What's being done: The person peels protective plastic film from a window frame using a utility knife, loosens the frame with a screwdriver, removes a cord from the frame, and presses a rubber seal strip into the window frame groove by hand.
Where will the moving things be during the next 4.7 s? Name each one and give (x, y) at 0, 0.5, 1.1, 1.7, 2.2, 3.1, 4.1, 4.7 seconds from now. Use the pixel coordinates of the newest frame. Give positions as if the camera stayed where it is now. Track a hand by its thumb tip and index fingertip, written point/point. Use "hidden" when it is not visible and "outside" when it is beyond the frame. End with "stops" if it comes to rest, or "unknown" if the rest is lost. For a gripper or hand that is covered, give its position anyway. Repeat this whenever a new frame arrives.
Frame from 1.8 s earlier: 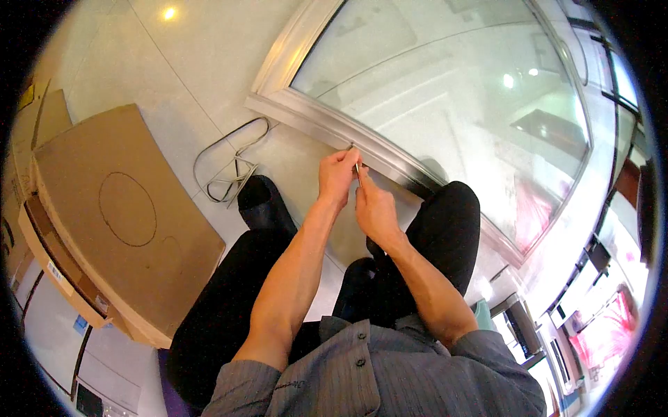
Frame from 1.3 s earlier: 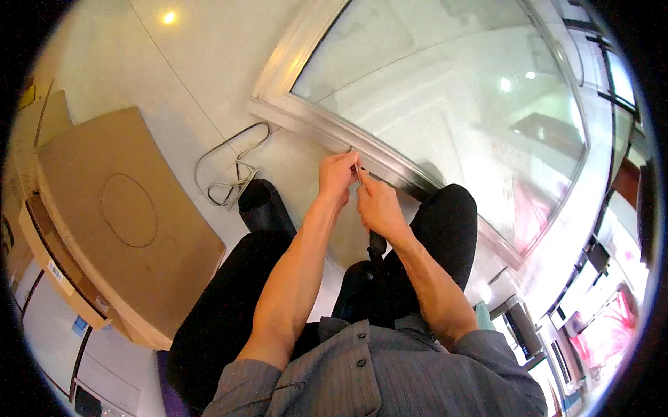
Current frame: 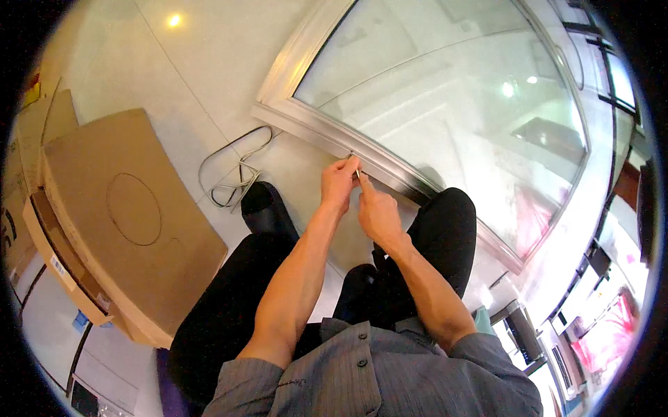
black-handled screwdriver: (361, 179) (367, 181) (486, 229) (448, 245) (429, 252) stops
left hand: (355, 157)/(359, 166) (356, 159)/(360, 168) (308, 106)/(293, 112) (413, 297)/(421, 265) (279, 313)/(274, 294) outside (583, 344)/(577, 345) (601, 318)/(594, 315)
right hand: (366, 200)/(366, 175) (368, 200)/(365, 175) (479, 239)/(481, 220) (415, 261)/(416, 256) (439, 353)/(429, 340) outside (570, 354)/(567, 350) (591, 317)/(588, 314)

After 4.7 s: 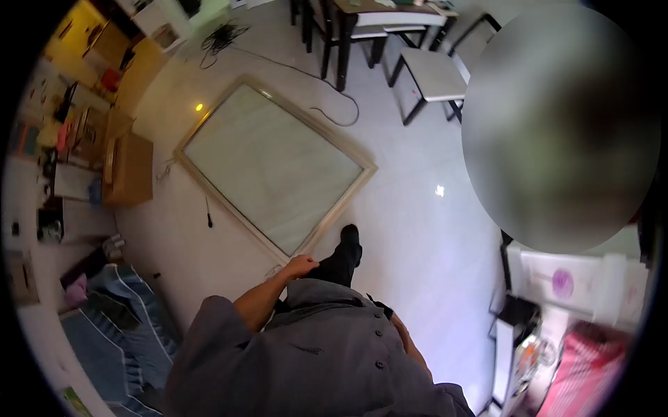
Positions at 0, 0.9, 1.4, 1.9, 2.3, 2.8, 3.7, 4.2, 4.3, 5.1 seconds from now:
long tangled black rubber seal strip: (219, 41) (219, 41) (353, 118) (317, 103) (249, 25) (244, 41) (356, 133) (352, 121) (344, 115) (341, 127)
left hand: (319, 263)/(313, 265) (383, 216)/(370, 225) (405, 202)/(389, 215) (369, 161)/(368, 166) (344, 157)/(343, 154) (218, 286)/(215, 282) (213, 342)/(210, 336) (251, 308)/(248, 304) (291, 285)/(290, 282) (352, 248)/(340, 247)
right hand: (376, 311)/(376, 311) (387, 150)/(391, 149) (351, 127)/(349, 122) (365, 144)/(366, 144) (374, 156)/(371, 153) (475, 208)/(475, 210) (473, 322)/(471, 319) (477, 184)/(473, 179) (467, 166)/(461, 160) (353, 141)/(357, 133)

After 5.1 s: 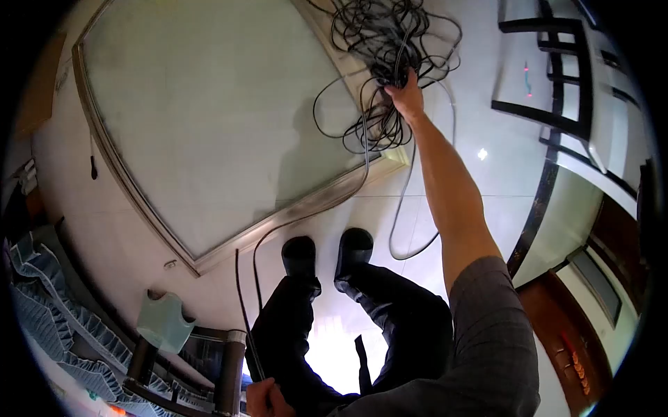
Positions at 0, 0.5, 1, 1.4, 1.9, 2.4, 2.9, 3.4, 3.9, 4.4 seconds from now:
long tangled black rubber seal strip: (386, 52) (487, 128) outside outside outside outside outside outside (231, 400) (227, 249)
metal-framed glass window: (214, 99) (214, 99) (214, 99) (214, 99) (214, 99) (214, 99) (214, 99) (214, 99) (214, 99) (198, 151)
left hand: (284, 388)/(262, 374) (295, 399)/(295, 391) outside outside outside outside (93, 378)/(90, 368) (83, 384)/(86, 381) (99, 264)/(102, 265) (174, 252)/(177, 252)
right hand: (389, 86)/(408, 72) (508, 180)/(504, 179) outside outside outside outside outside outside (206, 301)/(211, 294) (224, 256)/(225, 256)

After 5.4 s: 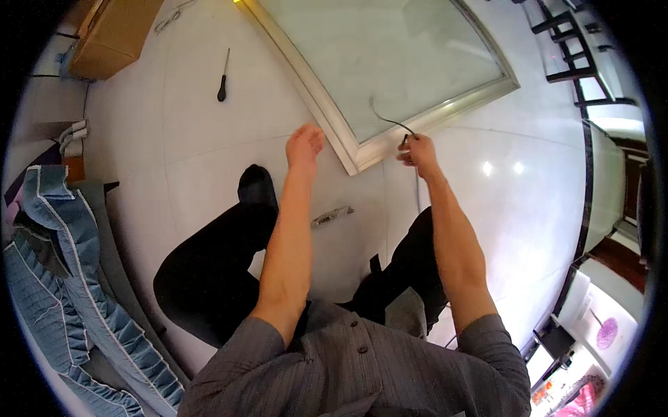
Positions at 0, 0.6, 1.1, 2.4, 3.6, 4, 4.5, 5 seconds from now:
long tangled black rubber seal strip: (409, 136) (465, 352) (479, 344) (482, 319) stops
left hand: (313, 129)/(316, 129) (387, 129)/(392, 126) (387, 143)/(392, 140) (362, 178)/(363, 176) (349, 165)/(346, 167) stops
right hand: (406, 140)/(401, 144) (430, 162)/(424, 158) (505, 254)/(512, 248) (365, 180)/(362, 183) (361, 175)/(359, 176) stops

